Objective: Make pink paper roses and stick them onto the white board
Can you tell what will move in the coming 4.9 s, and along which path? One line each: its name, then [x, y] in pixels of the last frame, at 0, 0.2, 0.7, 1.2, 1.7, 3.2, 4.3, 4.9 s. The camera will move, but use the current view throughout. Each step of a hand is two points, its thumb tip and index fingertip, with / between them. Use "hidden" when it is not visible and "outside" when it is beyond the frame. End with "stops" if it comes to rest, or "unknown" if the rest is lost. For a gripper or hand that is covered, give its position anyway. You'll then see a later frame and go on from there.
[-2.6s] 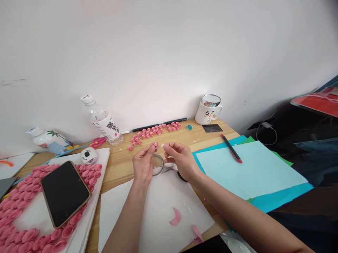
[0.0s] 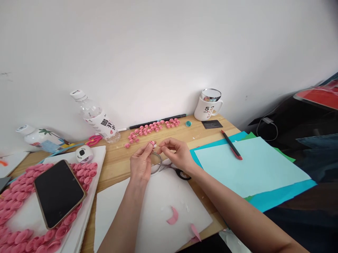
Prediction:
small pink paper rose: [153, 143] [156, 144] [158, 143] [159, 143] [160, 143] [160, 143] [156, 144] [159, 145]
left hand: [154, 144]/[152, 142] [157, 144]/[154, 142] [158, 143]/[158, 142] [160, 144]/[158, 142] [161, 145]/[159, 142] [161, 145]/[159, 143] [156, 143]/[155, 143] [159, 144]/[157, 143]

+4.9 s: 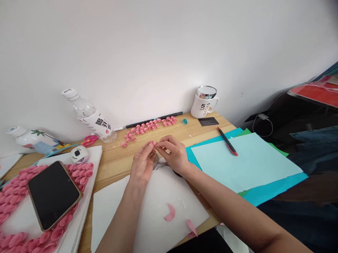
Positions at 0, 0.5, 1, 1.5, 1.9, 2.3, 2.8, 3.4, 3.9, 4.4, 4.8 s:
small pink paper rose: [154, 143] [157, 148] [155, 148] [155, 146] [155, 147] [156, 146] [155, 146] [158, 141] [157, 129] stops
black-handled scissors: [171, 166] [171, 166] [171, 166] [171, 166] [171, 166] [171, 166] [171, 166] [171, 166] [171, 166] [166, 165] [161, 159]
left hand: [154, 143]/[153, 142] [157, 147]/[156, 146] [157, 147]/[156, 145] [156, 146]/[155, 144] [156, 147]/[154, 146] [155, 146]/[154, 144] [157, 146]/[155, 143] [150, 144]/[146, 141] [138, 145]/[136, 141] [130, 147]/[128, 141] [131, 145]/[129, 139]
right hand: [158, 147]/[155, 148] [156, 150]/[160, 142] [157, 150]/[155, 148] [157, 150]/[153, 147] [155, 152]/[152, 148] [154, 151]/[153, 147] [156, 146]/[156, 145] [159, 140]/[158, 141] [159, 131]/[159, 132] [172, 168]/[161, 163] [172, 162]/[162, 160]

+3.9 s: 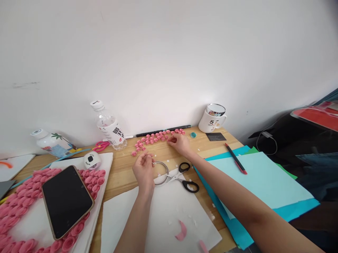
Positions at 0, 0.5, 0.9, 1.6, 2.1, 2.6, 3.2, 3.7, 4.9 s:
black-handled scissors: [181, 177] [176, 176] [171, 170] [238, 173] [230, 174] stops
thin roll of tape: [160, 172] [160, 172] [160, 172] [160, 172] [153, 174] [191, 158] [246, 182] stops
plain white foam board: [160, 221] [160, 221] [160, 221] [160, 221] [160, 221] [157, 227] [155, 222] [171, 250] [160, 141]
left hand: [152, 155]/[149, 151] [144, 156]/[142, 149] [146, 154]/[144, 148] [136, 151]/[134, 150] [121, 154]/[117, 150] [154, 188]/[145, 171] [142, 175]/[143, 181] [156, 193]/[158, 192] [105, 191]/[98, 176]
right hand: [169, 142]/[169, 142] [183, 181]/[172, 174] [183, 174]/[173, 171] [218, 165]/[211, 163] [160, 185]/[157, 182] [189, 169]/[186, 170] [197, 190]/[195, 195] [235, 216]/[226, 210] [200, 135]/[193, 128]

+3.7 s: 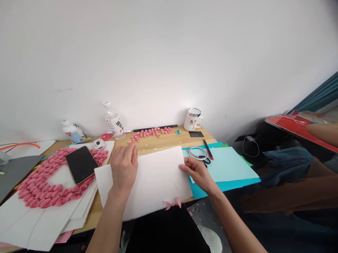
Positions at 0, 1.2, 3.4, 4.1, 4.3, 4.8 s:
plain white foam board: [144, 182] [146, 128] [149, 206] [138, 141] [135, 136] [134, 146]
left hand: [138, 149]/[139, 150] [110, 153]/[106, 145] unknown
right hand: [181, 166]/[180, 167] [173, 126]/[170, 122] [204, 195]/[198, 191] [165, 133]/[163, 129] [160, 129]/[158, 126] [161, 137]/[159, 135]

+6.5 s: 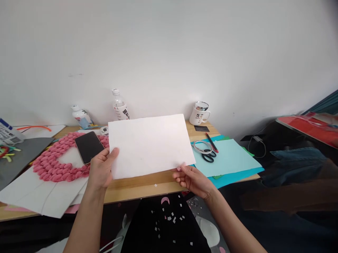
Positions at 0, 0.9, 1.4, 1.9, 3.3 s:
plain white foam board: [151, 145] [150, 146] [150, 153] [151, 155] [174, 172]
left hand: [120, 149]/[119, 147] [122, 149]/[122, 149] [127, 155]/[125, 153] [126, 155]/[126, 153] [125, 153]/[123, 148]
right hand: [180, 165]/[175, 171] [205, 220]/[203, 219] [159, 249]/[148, 241] [173, 199]/[170, 189] [195, 164]/[194, 160]

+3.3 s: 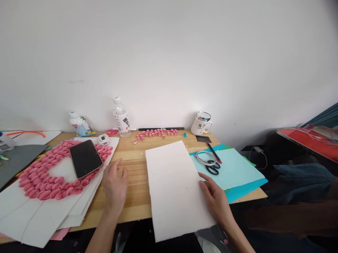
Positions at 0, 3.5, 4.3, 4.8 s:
plain white foam board: [177, 190] [134, 229] [136, 210] [124, 210]
white board with pink roses: [57, 174] [142, 171] [157, 157] [152, 157]
black smartphone: [86, 159] hidden [70, 173] [70, 173]
right hand: [201, 181]/[198, 175] [168, 215]/[163, 207] [188, 191]/[178, 182] [187, 189]/[177, 181]

